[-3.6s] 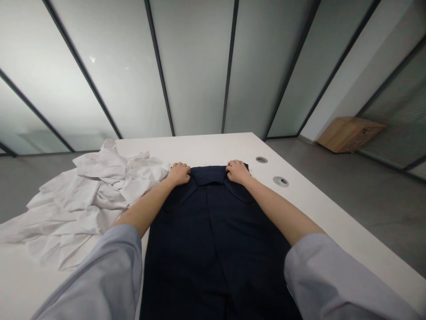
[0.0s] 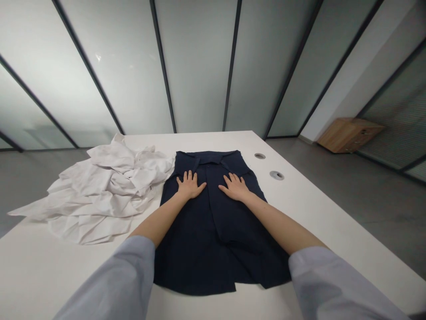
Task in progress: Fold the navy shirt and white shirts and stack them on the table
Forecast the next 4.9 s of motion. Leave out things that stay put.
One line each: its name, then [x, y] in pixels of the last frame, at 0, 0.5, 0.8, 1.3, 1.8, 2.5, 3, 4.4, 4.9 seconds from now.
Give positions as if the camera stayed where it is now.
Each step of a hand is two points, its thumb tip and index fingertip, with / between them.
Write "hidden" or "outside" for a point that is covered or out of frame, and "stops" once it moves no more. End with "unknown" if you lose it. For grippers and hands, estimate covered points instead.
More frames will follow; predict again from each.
navy shirt: [214, 207] [213, 198] [213, 197] [211, 187] [210, 182] [210, 179] [210, 178] [211, 177] [210, 167]
left hand: [205, 183]/[196, 174] [202, 176]/[196, 175] [201, 188]/[193, 181] [201, 182]/[194, 173] [197, 184]/[191, 182] [191, 186]/[188, 179] [192, 190]/[191, 189] [170, 192]/[172, 188] [173, 170]/[173, 172]
right hand: [219, 185]/[224, 176] [219, 177]/[223, 176] [219, 183]/[223, 178] [219, 178]/[221, 171] [222, 180]/[223, 177] [226, 184]/[227, 176] [221, 190]/[228, 199] [254, 190]/[251, 185] [253, 165]/[251, 167]

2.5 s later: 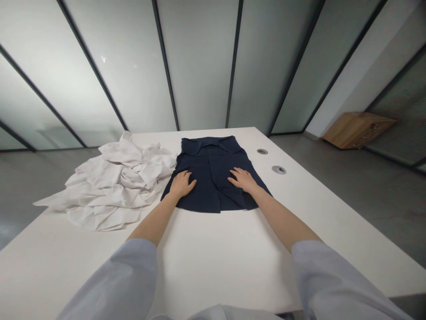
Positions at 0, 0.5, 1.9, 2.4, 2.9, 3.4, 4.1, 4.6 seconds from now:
navy shirt: [213, 173] [213, 173] [214, 171] [213, 162] [212, 162] [219, 180] [216, 170] [218, 176]
left hand: [195, 180]/[192, 174] [196, 183]/[195, 183] [175, 185]/[177, 182] [177, 165]/[178, 167] [187, 171]/[187, 170] [182, 185]/[179, 190] [178, 170]/[180, 173] [176, 187]/[175, 187]
right hand: [228, 178]/[230, 171] [223, 183]/[230, 192] [256, 183]/[253, 179] [255, 160]/[252, 162] [243, 168]/[242, 167] [261, 180]/[260, 182] [254, 167]/[254, 161] [262, 180]/[257, 180]

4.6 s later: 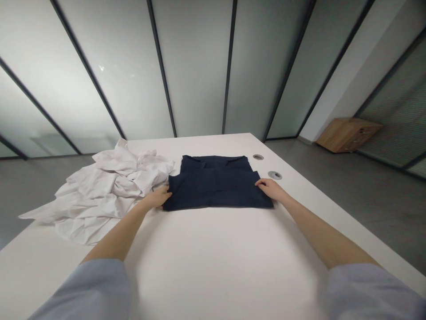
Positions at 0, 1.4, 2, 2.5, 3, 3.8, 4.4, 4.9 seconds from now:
left hand: [172, 195]/[172, 195] [194, 176]/[186, 165] [187, 189]/[190, 181] [184, 182]/[182, 183] [179, 175]/[170, 171] [183, 178]/[179, 179] [181, 173]/[181, 175] [182, 168]/[179, 166]
right hand: [260, 186]/[255, 187] [238, 176]/[241, 166] [243, 181]/[246, 174] [244, 183]/[248, 182] [249, 171]/[251, 167] [255, 170]/[251, 170] [255, 169]/[252, 169] [247, 166]/[251, 160]

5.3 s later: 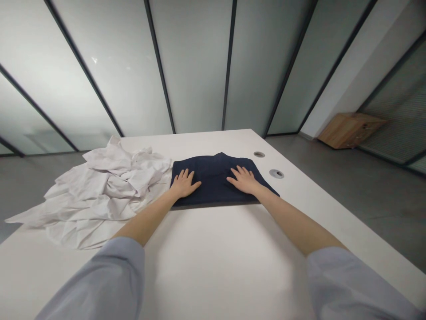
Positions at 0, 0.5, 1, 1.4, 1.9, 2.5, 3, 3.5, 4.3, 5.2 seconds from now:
left hand: [200, 182]/[192, 172] [197, 191]/[189, 181] [208, 184]/[207, 170] [211, 178]/[213, 171] [204, 184]/[201, 174] [194, 181]/[186, 176] [195, 173]/[191, 169] [197, 172]/[187, 164] [195, 179]/[193, 167] [185, 166]/[185, 159]
right hand: [228, 178]/[231, 169] [230, 185]/[234, 174] [215, 176]/[221, 167] [208, 187]/[213, 176] [221, 182]/[220, 175] [240, 174]/[243, 175] [238, 173]/[240, 172] [239, 174]/[239, 170] [238, 180]/[231, 174] [241, 160]/[239, 160]

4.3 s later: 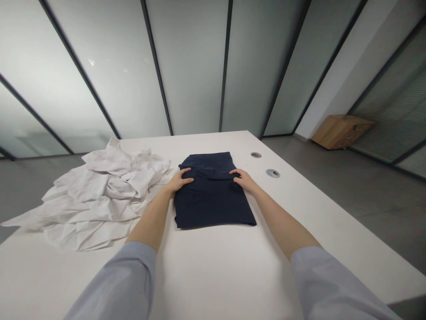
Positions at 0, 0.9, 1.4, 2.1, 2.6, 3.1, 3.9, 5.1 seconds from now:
navy shirt: [212, 187] [210, 176] [210, 140] [207, 178] [207, 182] [208, 182] [207, 174] [211, 169]
left hand: [194, 179]/[192, 168] [184, 167]/[184, 160] [184, 138]/[183, 130] [207, 177]/[202, 173] [202, 192]/[197, 179] [201, 181]/[198, 172] [198, 179]/[198, 176] [195, 185]/[188, 182]
right hand: [236, 180]/[229, 174] [239, 161]/[237, 160] [240, 135]/[236, 133] [216, 180]/[215, 175] [217, 188]/[218, 178] [212, 194]/[214, 188] [210, 188]/[212, 178] [217, 181]/[216, 176]

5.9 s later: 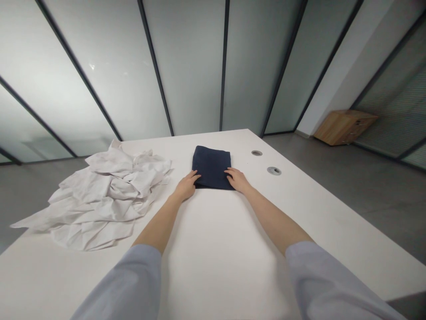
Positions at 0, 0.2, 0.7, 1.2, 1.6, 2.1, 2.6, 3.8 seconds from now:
left hand: [191, 186]/[200, 176] [191, 185]/[199, 180] [197, 183]/[198, 180] [195, 186]/[200, 176] [194, 186]/[200, 176] [190, 185]/[197, 175] [188, 184]/[195, 176] [205, 194]/[203, 180]
right hand: [228, 176]/[224, 172] [223, 176]/[223, 175] [224, 183]/[217, 177] [229, 183]/[220, 176] [227, 184]/[220, 176] [231, 181]/[223, 176] [223, 184]/[217, 180] [213, 193]/[214, 178]

